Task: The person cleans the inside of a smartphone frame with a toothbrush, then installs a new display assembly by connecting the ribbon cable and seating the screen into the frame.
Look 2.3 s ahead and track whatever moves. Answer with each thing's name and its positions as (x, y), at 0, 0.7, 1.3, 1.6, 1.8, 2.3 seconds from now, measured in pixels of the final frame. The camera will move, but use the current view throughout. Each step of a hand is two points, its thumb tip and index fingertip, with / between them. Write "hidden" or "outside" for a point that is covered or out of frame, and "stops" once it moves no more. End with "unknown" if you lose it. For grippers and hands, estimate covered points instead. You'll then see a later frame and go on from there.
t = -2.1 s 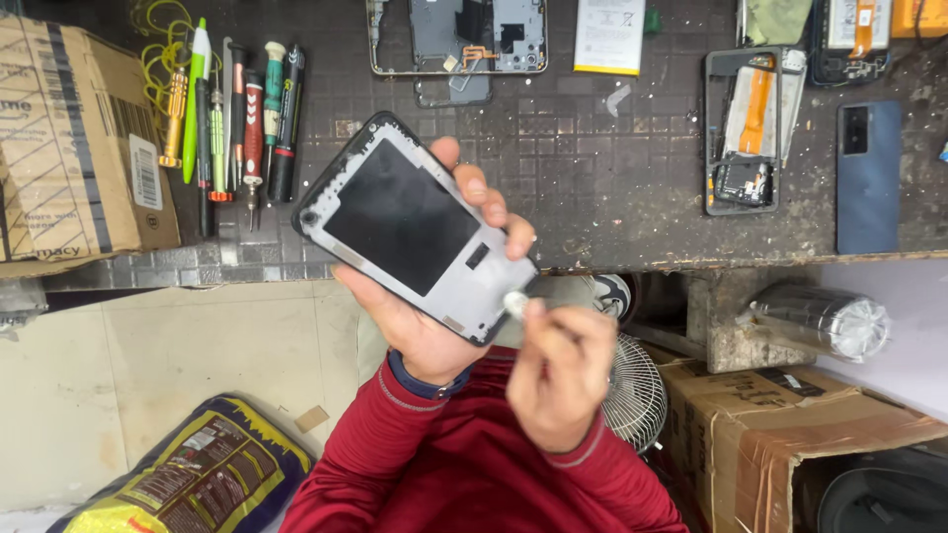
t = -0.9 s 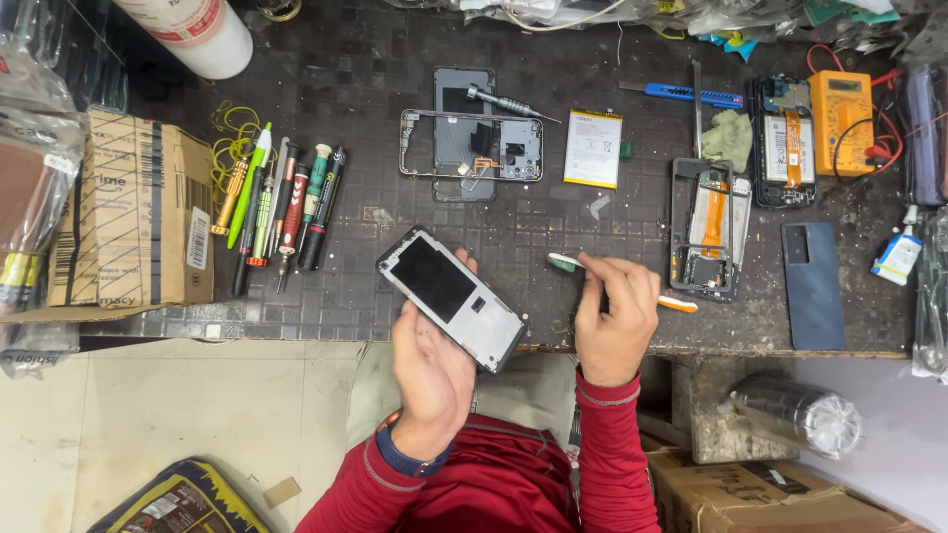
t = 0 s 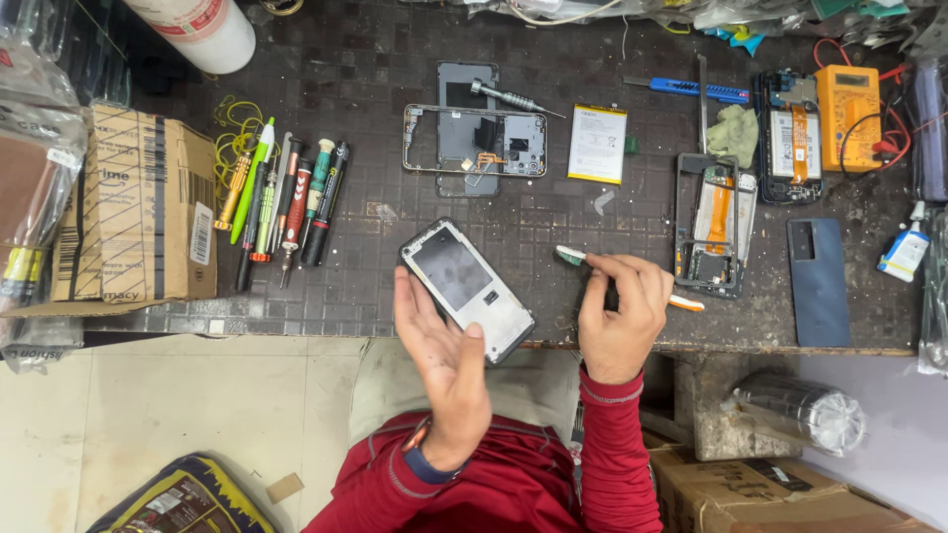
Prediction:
smartphone frame with silver plate and black pad: (468, 292) (487, 295) (500, 291) stops
white and orange toothbrush: (630, 280) (631, 279) (631, 274) (642, 266) (677, 256) (710, 198)
hollow dark phone bezel: (707, 224) (707, 224) (707, 224) (707, 224) (724, 205) (709, 166)
left hand: (474, 327)/(402, 276) (552, 367)/(459, 289) (556, 381)/(472, 292) (557, 382)/(491, 293) (557, 384)/(497, 294) (543, 386)/(493, 299)
right hand: (601, 270)/(594, 259) (601, 272)/(594, 258) (610, 268)/(602, 246) (622, 259)/(619, 238) (663, 244)/(664, 223) (701, 197)/(718, 173)

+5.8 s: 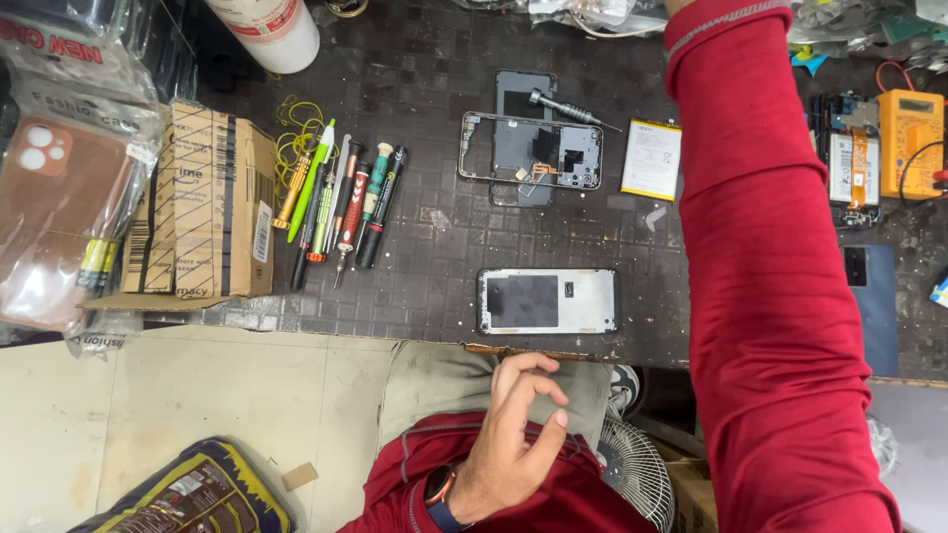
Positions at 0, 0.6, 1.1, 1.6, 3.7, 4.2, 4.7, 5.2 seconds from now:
orange and white Moxie Combo box: hidden hidden (629, 183) (584, 416) hidden (424, 130) stops
new display assembly with ribbon cable: hidden hidden hidden hidden (500, 328) (518, 358) (529, 391) (521, 409)
left hand: (561, 419)/(559, 401) (549, 419)/(548, 402) (437, 311)/(448, 281) (512, 345)/(536, 338) (443, 339)/(443, 317) (471, 353)/(493, 337) (478, 391)/(526, 366) (499, 373)/(495, 312)

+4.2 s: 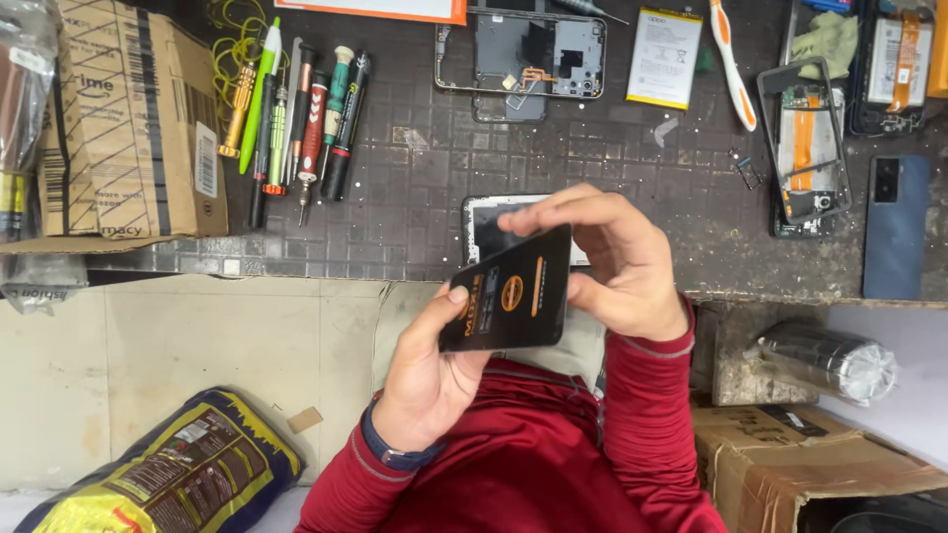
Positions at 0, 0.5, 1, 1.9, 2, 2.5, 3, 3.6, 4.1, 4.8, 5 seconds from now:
new display assembly with ribbon cable: (507, 293) (520, 329) (512, 349) (503, 368) (503, 369) (507, 374) (521, 346) (526, 318) (531, 320) stops
left hand: (456, 291)/(480, 273) (464, 331)/(517, 303) (486, 311)/(480, 244) (475, 278)/(479, 270) (472, 278)/(483, 273) (497, 299)/(522, 267) (492, 286)/(518, 268) (523, 315)/(521, 297) (503, 321)/(527, 310) (506, 324)/(528, 314) (510, 325)/(531, 311)
right hand: (563, 290)/(551, 220) (568, 297)/(586, 269) (543, 294)/(538, 255) (529, 316)/(523, 287) (528, 319)/(522, 291) (536, 319)/(538, 287) (547, 308)/(564, 284) (536, 311)/(560, 302) (525, 322)/(553, 312) (533, 321)/(553, 320) (537, 320)/(559, 319)

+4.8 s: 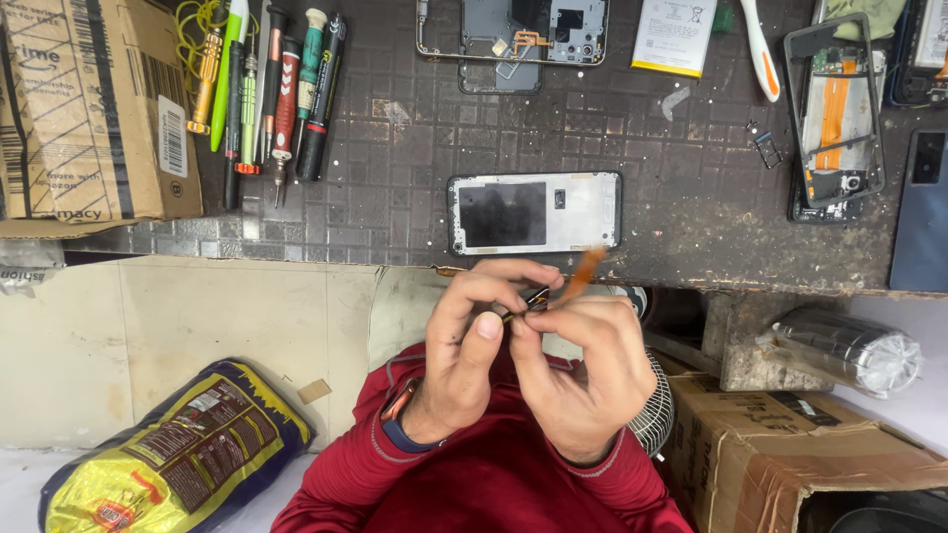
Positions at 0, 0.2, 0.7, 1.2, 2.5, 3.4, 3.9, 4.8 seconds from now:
new display assembly with ribbon cable: (521, 308) (522, 310) (514, 313) (510, 307) (540, 286) (597, 238) (589, 207) (564, 197)
left hand: (490, 315)/(516, 304) (494, 317)/(519, 301) (493, 313)/(522, 288) (479, 312)/(506, 289) (520, 300)/(541, 267) (613, 247)/(623, 187) (612, 204)/(625, 159) (581, 192)/(559, 168)
right hand: (521, 312)/(540, 312) (526, 311)/(548, 311) (515, 318)/(539, 316) (513, 309)/(538, 294) (550, 289)/(580, 270) (637, 223)/(666, 205) (646, 187)/(675, 163) (596, 189)/(633, 158)

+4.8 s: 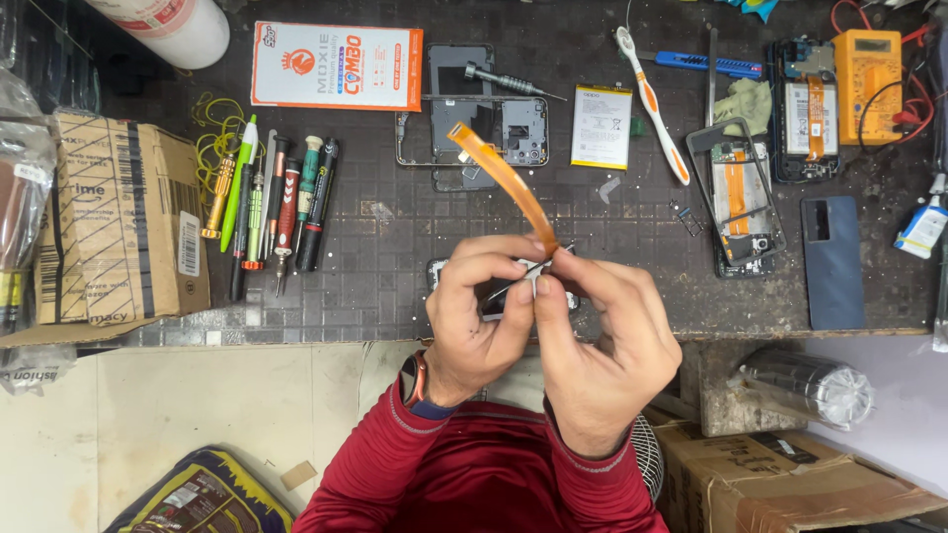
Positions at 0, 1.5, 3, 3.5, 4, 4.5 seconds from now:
new display assembly with ribbon cable: (518, 284) (540, 289) (529, 279) stops
left hand: (532, 278)/(512, 262) (533, 289)/(534, 271) (521, 280)/(515, 268) stops
right hand: (543, 276)/(567, 253) (558, 285)/(577, 278) (547, 287)/(570, 273) (540, 278)/(560, 262) (542, 279)/(561, 273) (543, 278)/(560, 273)

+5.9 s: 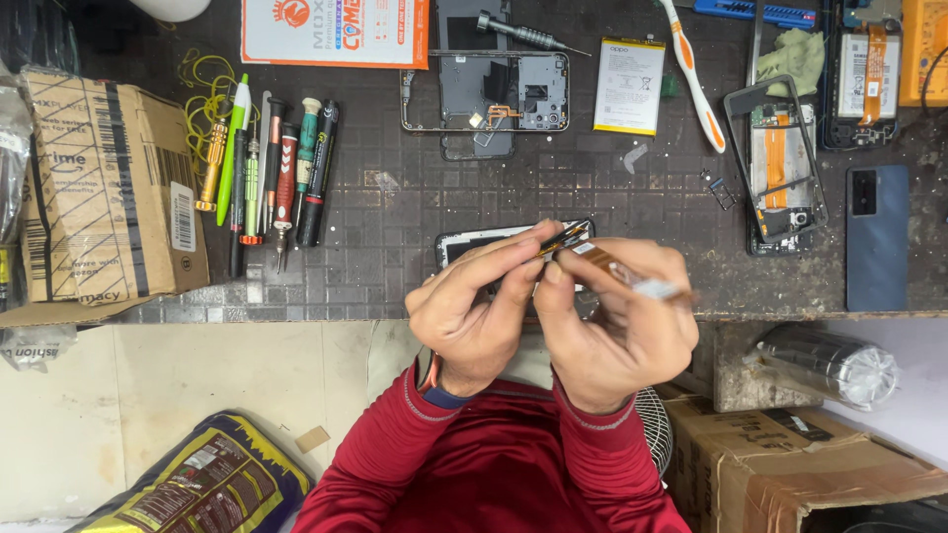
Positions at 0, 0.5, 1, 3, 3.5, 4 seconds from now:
new display assembly with ribbon cable: (551, 247) (550, 249) (522, 283) (496, 328) (504, 338) (507, 343)
blue utility knife: (752, 12) (752, 12) (752, 12) hidden (760, 144) (703, 220)
thin metal strip: (755, 38) (755, 38) (755, 38) (775, 58) (787, 42) (787, 42)
left hand: (535, 254)/(528, 238) (535, 254)/(530, 238) (487, 259)/(478, 228) (456, 249)/(490, 226) (467, 258)/(503, 235) (475, 261)/(515, 242)
right hand: (550, 256)/(580, 251) (554, 254)/(576, 247) (549, 289)/(577, 252) outside (761, 173)/(736, 121) (707, 305)/(647, 204)

